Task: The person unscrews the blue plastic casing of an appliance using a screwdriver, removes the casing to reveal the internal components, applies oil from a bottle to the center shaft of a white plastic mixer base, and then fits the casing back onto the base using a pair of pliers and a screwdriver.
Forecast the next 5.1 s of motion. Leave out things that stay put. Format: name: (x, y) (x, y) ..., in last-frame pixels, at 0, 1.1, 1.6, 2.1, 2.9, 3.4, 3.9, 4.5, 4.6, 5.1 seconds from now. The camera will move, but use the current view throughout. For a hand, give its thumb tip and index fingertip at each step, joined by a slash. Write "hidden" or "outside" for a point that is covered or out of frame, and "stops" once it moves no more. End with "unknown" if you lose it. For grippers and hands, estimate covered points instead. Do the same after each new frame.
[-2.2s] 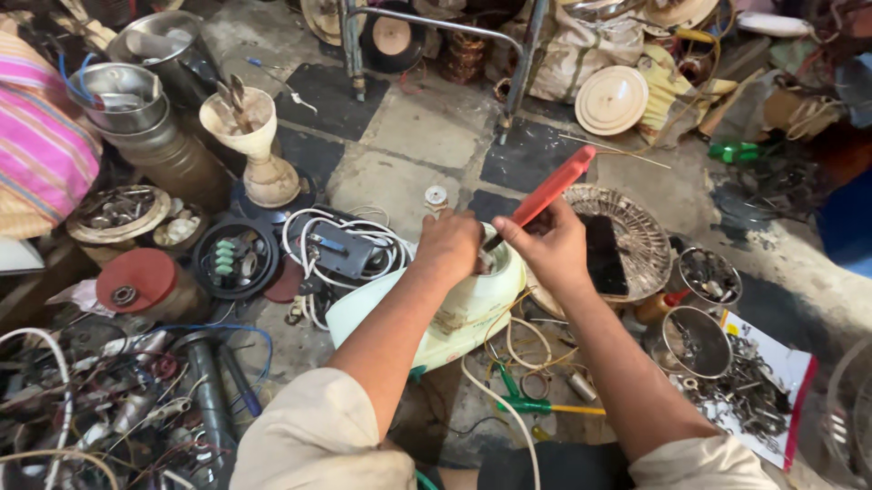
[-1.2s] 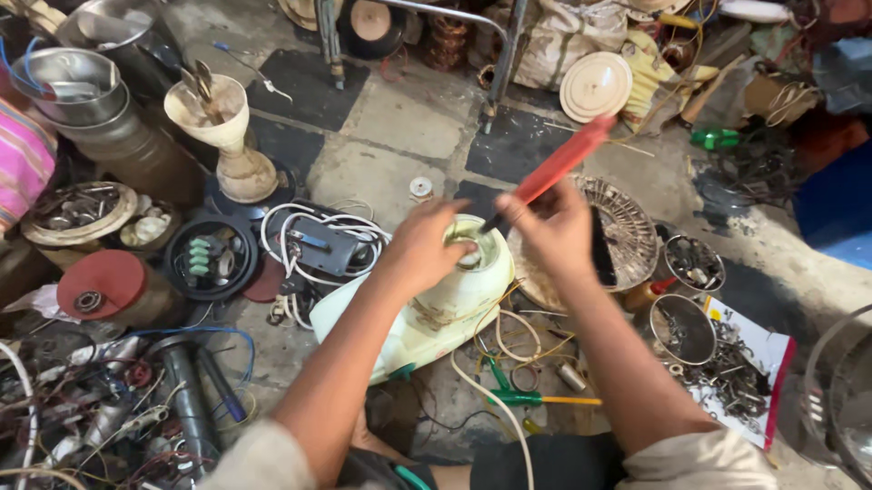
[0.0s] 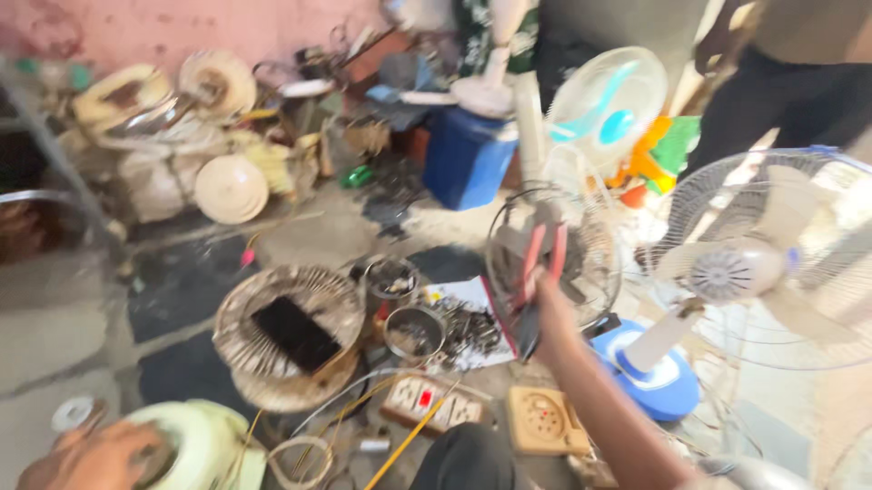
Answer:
red-handled pliers: (540, 272) hidden hidden hidden hidden hidden hidden hidden hidden outside
white plastic mixer base: (191, 449) outside outside outside outside stops
left hand: (162, 441)/(152, 426) (197, 421)/(212, 413) (190, 437)/(193, 428) (205, 426)/(163, 442) outside outside outside outside outside outside
right hand: (538, 272)/(523, 279) (527, 466)/(519, 451) (531, 468)/(522, 467) outside (504, 423)/(509, 412) (536, 425)/(530, 415) outside (556, 471)/(552, 470) (573, 454)/(575, 458) (613, 430)/(630, 409)

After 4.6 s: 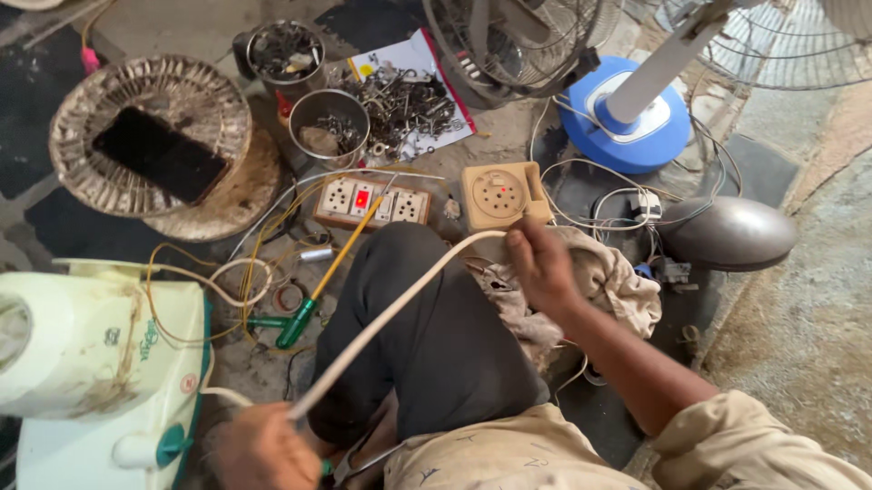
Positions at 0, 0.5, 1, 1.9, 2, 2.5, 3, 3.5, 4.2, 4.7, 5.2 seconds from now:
white plastic mixer base: (102, 374) (102, 374) (102, 374) (102, 374) (102, 374) (102, 374) (123, 390) (131, 387) (123, 382) (93, 397) (103, 392)
cream power cord with plug: (371, 331) (441, 389) (444, 388) (454, 390) (446, 385) (356, 347) stops
beige cloth rag: (606, 283) (578, 281) (567, 276) hidden hidden hidden hidden hidden hidden hidden hidden
left hand: (278, 414)/(269, 409) (382, 430)/(387, 408) (386, 417)/(395, 392) (384, 425)/(387, 401) (373, 439)/(374, 418) outside outside outside (91, 472)/outside (116, 442)/outside (127, 429)/outside
right hand: (503, 241)/(507, 243) (553, 202)/(572, 175) (516, 196)/(527, 178) (508, 227)/(523, 199) (500, 222)/(518, 205) (410, 193)/(420, 195) (173, 480)/(199, 462) (193, 448)/(215, 458) (187, 447)/(203, 467) outside/(186, 460) outside/(187, 475)

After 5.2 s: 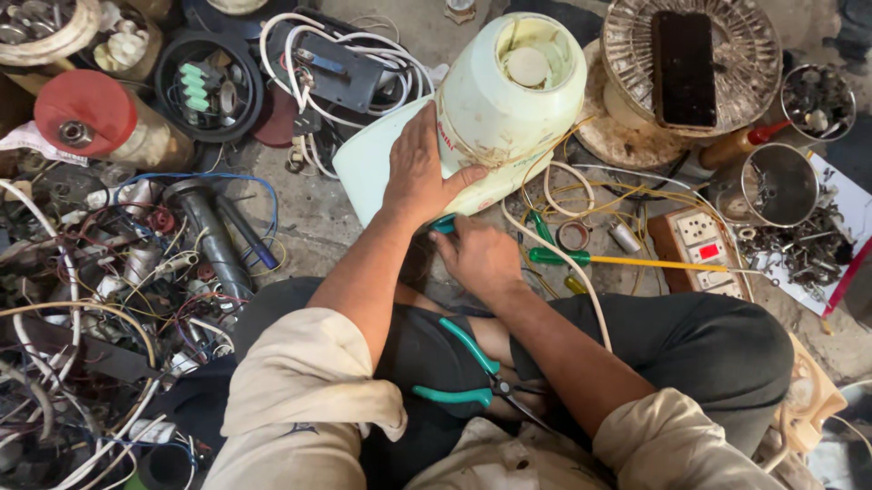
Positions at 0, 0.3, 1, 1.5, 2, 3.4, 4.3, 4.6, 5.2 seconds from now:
white plastic mixer base: (470, 133) (471, 126) (446, 135) (464, 124) (459, 124) (449, 124) (445, 118) stops
left hand: (483, 176)/(428, 101) (483, 174)/(424, 101) (495, 172)/(421, 74) (494, 171)/(440, 61) (410, 169)/(385, 174) (402, 206)/(424, 210) (394, 197)/(414, 201) stops
right hand: (435, 236)/(459, 236) (441, 226)/(448, 235) (608, 33)/(563, 20) (627, 10)/(567, 13) (620, 14)/(564, 21) (585, 22)/(555, 20) (585, 16)/(549, 17) stops

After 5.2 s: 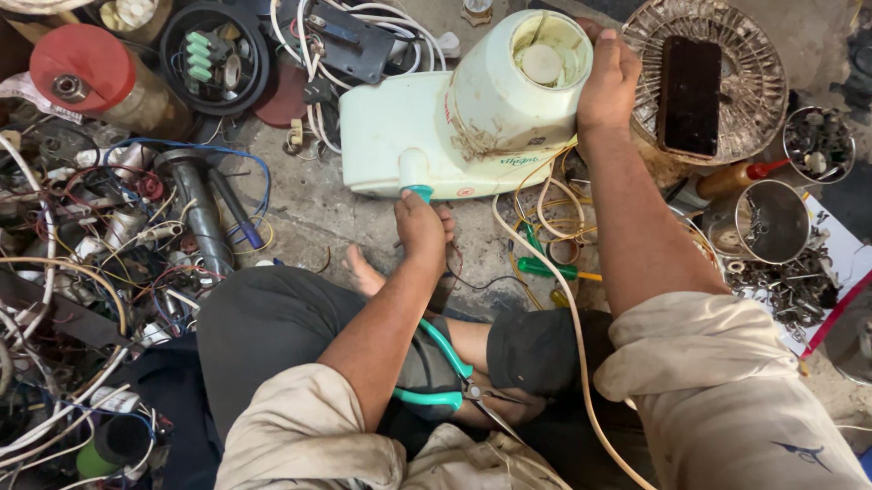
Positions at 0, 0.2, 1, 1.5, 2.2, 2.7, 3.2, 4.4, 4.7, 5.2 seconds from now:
white plastic mixer base: (461, 120) (461, 119) (466, 119) (462, 122) (461, 124) (461, 123) (462, 121) (471, 118) (469, 120) (486, 114)
left hand: (407, 193)/(426, 198) (407, 193)/(426, 198) (419, 200)/(403, 202) (425, 195)/(415, 207) (422, 194)/(419, 206) (415, 191)/(424, 204) (413, 192)/(432, 203) (503, 170)/(456, 92) (516, 167)/(456, 70) (505, 165)/(461, 67)
right hand: (612, 34)/(579, 34) (612, 35)/(579, 34) (605, 37)/(576, 36) (603, 40)/(574, 38) (604, 41)/(575, 38) (604, 40)/(576, 36) (605, 39)/(575, 36) (601, 43)/(575, 38) (605, 43)/(574, 37) (605, 96)/(602, 57)

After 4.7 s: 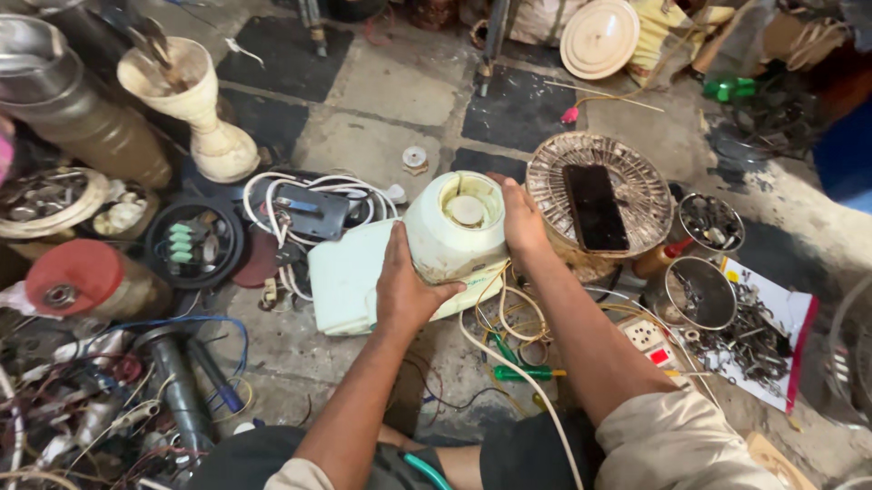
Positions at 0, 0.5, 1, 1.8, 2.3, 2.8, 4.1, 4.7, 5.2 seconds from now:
left hand: (464, 287)/(396, 221) (453, 288)/(400, 217) (457, 291)/(419, 207) (381, 311)/(358, 321) (384, 314)/(357, 321) (385, 317)/(357, 312) (378, 313)/(365, 306) (384, 314)/(366, 307) (428, 320)/(408, 267)
right hand: (510, 181)/(486, 178) (520, 220)/(511, 189) (494, 281)/(513, 190) (476, 282)/(501, 190) (476, 285)/(506, 193) stops

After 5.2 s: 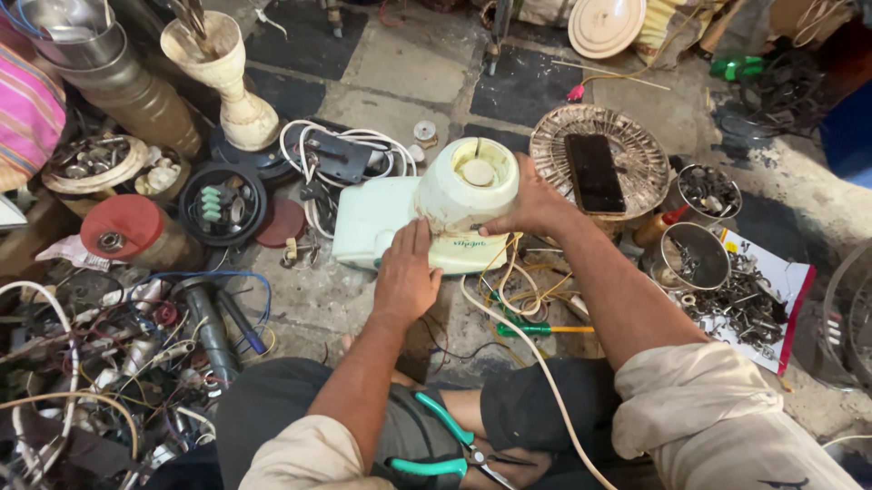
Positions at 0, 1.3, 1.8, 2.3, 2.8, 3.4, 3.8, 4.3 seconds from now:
left hand: (437, 270)/(419, 219) (406, 259)/(376, 251) (384, 260)/(380, 274) (378, 260)/(390, 280) (376, 266)/(396, 276) (399, 273)/(381, 272) (393, 276)/(388, 279) (386, 266)/(384, 280)

